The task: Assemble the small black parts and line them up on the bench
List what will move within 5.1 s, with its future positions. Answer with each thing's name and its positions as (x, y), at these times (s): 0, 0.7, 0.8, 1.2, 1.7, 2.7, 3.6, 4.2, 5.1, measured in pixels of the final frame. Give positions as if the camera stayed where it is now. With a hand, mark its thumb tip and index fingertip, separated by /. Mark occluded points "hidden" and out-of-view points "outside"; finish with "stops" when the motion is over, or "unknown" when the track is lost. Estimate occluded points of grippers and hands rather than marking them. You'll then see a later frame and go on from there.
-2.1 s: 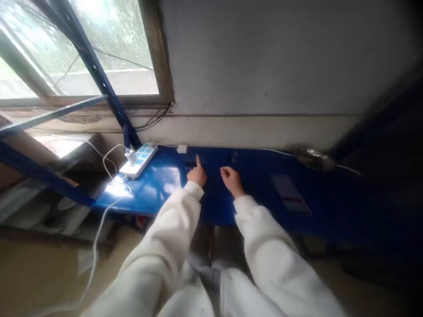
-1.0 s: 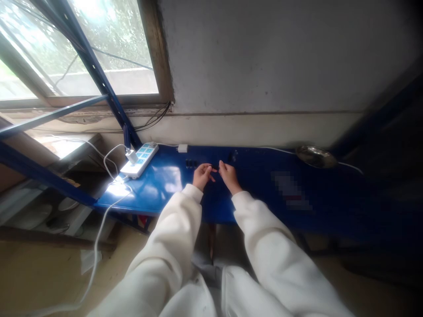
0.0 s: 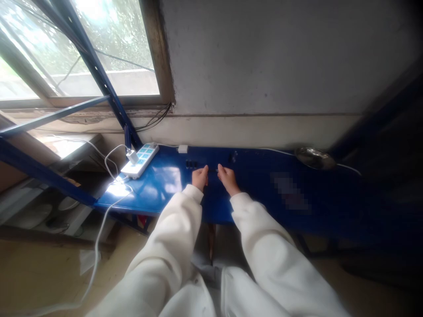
small black part: (211, 170) (214, 168) (214, 169) (211, 167) (210, 168) (230, 161) stops
left hand: (209, 165)/(206, 177) (212, 165)/(210, 167) (211, 165)/(210, 168) (211, 166)/(210, 169) (209, 165)/(208, 168) (210, 167)/(209, 169) (211, 168)/(210, 169) (211, 168)/(210, 170) (200, 166)/(197, 160)

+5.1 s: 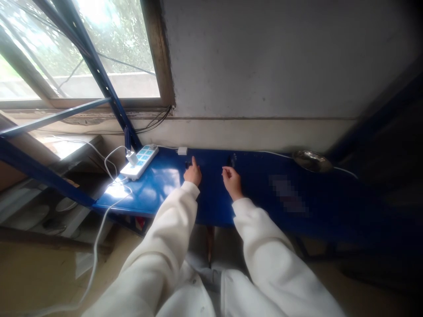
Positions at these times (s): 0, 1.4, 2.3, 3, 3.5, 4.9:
small black part: hidden (210, 170) (225, 170) (228, 165) stops
small black part: (190, 165) (190, 165) (190, 165) (190, 165) (190, 165) (208, 173)
left hand: (199, 168)/(196, 162) (207, 166)/(207, 170) (225, 173)/(225, 170) (229, 170)/(228, 169) (231, 172)/(227, 169) (211, 173)/(206, 171)
right hand: (224, 170)/(222, 168) (216, 172)/(216, 172) (235, 170)/(235, 169) (233, 170)/(233, 169) (233, 171)/(233, 169) (212, 174)/(211, 175)

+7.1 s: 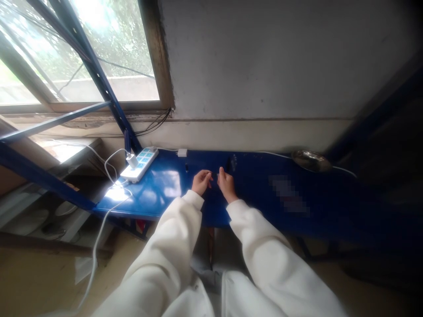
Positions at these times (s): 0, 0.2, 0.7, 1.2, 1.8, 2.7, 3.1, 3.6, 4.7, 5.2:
small black part: (214, 173) (212, 173) (210, 174) (205, 172) (205, 173) (204, 170) (215, 171) (228, 170) stops
small clear cap: hidden hidden hidden (213, 172) (210, 174) (214, 169) (232, 169) stops
left hand: (212, 173)/(211, 174) (210, 172)/(209, 171) (208, 170)/(207, 176) (203, 167)/(204, 179) (207, 170)/(205, 173) (204, 169)/(200, 172) (216, 172)/(212, 172) (229, 172)/(227, 171) (221, 168)/(218, 165) (190, 162)/(189, 158)
right hand: (220, 169)/(219, 181) (217, 170)/(217, 176) (217, 171)/(217, 177) (218, 171)/(217, 176) (211, 175)/(211, 176) (216, 175)/(215, 176) (232, 172)/(232, 171) (234, 172)/(235, 173) (240, 172)/(242, 169) (242, 173)/(243, 169)

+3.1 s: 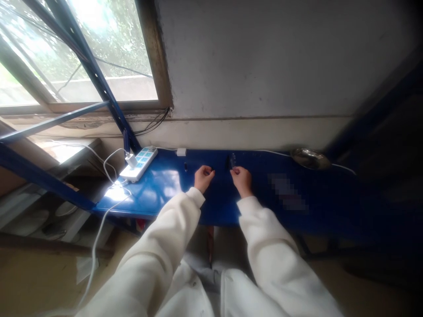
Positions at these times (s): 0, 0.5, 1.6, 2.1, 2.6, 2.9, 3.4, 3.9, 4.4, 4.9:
small black part: (214, 170) (227, 169) (228, 168) (228, 168) hidden hidden hidden hidden hidden hidden
small black part: (185, 166) (185, 166) (185, 166) (188, 166) (191, 166) (204, 167) (205, 170) (202, 170) (203, 170) (206, 171)
small clear cap: hidden hidden hidden hidden hidden hidden hidden hidden (208, 168) (218, 173)
left hand: (215, 171)/(212, 170) (228, 171)/(226, 170) (220, 167)/(218, 164) (189, 161)/(188, 157) (189, 160)/(191, 165) (198, 164)/(201, 166) (202, 168)/(203, 168) (199, 167)/(200, 168) (201, 169)/(201, 170) (207, 171)/(205, 171)
right hand: (232, 171)/(231, 170) (234, 171)/(234, 172) (239, 171)/(241, 168) (242, 171)/(243, 167) (232, 168)/(232, 167) (208, 165)/(209, 173) (208, 165)/(211, 175) (208, 166)/(210, 176) (213, 169)/(213, 171) (219, 181)/(222, 180)

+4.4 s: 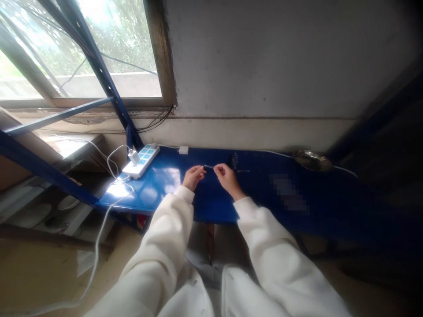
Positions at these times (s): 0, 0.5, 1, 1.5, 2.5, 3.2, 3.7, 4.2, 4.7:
small black part: (205, 168) (208, 170) (229, 172) (229, 174) (213, 167) (209, 166) (210, 168) (213, 171) (214, 173)
small clear cap: (210, 166) (220, 172) (236, 173) (235, 174) (234, 175) (215, 168) (215, 171) (215, 173) hidden
left hand: (203, 167)/(203, 168) (209, 170)/(207, 169) (232, 173)/(228, 173) (230, 176)/(227, 175) (212, 168)/(211, 167) (205, 168)/(205, 166) (207, 168)/(206, 167) (213, 172)/(214, 168) (214, 174)/(213, 171)
right hand: (215, 168)/(215, 170) (221, 180)/(223, 179) (236, 176)/(237, 176) (235, 176)/(237, 175) (235, 176)/(236, 177) (217, 173)/(217, 175) stops

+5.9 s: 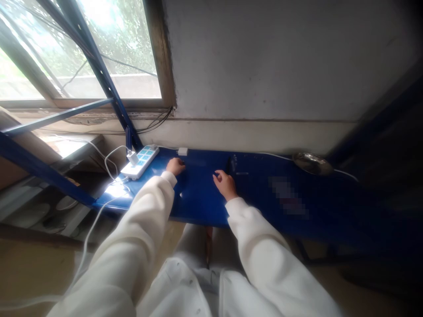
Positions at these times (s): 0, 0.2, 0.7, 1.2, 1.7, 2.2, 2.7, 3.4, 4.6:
left hand: (184, 167)/(183, 166) (185, 169)/(183, 168) (187, 169)/(184, 169) (208, 171)/(208, 169) (225, 176)/(228, 168) (213, 172)/(213, 171) (206, 172)/(204, 172) (207, 172)/(206, 172) (215, 175)/(215, 172)
right hand: (214, 176)/(214, 173) (214, 176)/(214, 173) (215, 175)/(215, 174) (240, 176)/(241, 168) (236, 178)/(235, 173) (224, 179)/(220, 176) (222, 178)/(223, 177) (221, 174)/(222, 178) (231, 168)/(225, 179)

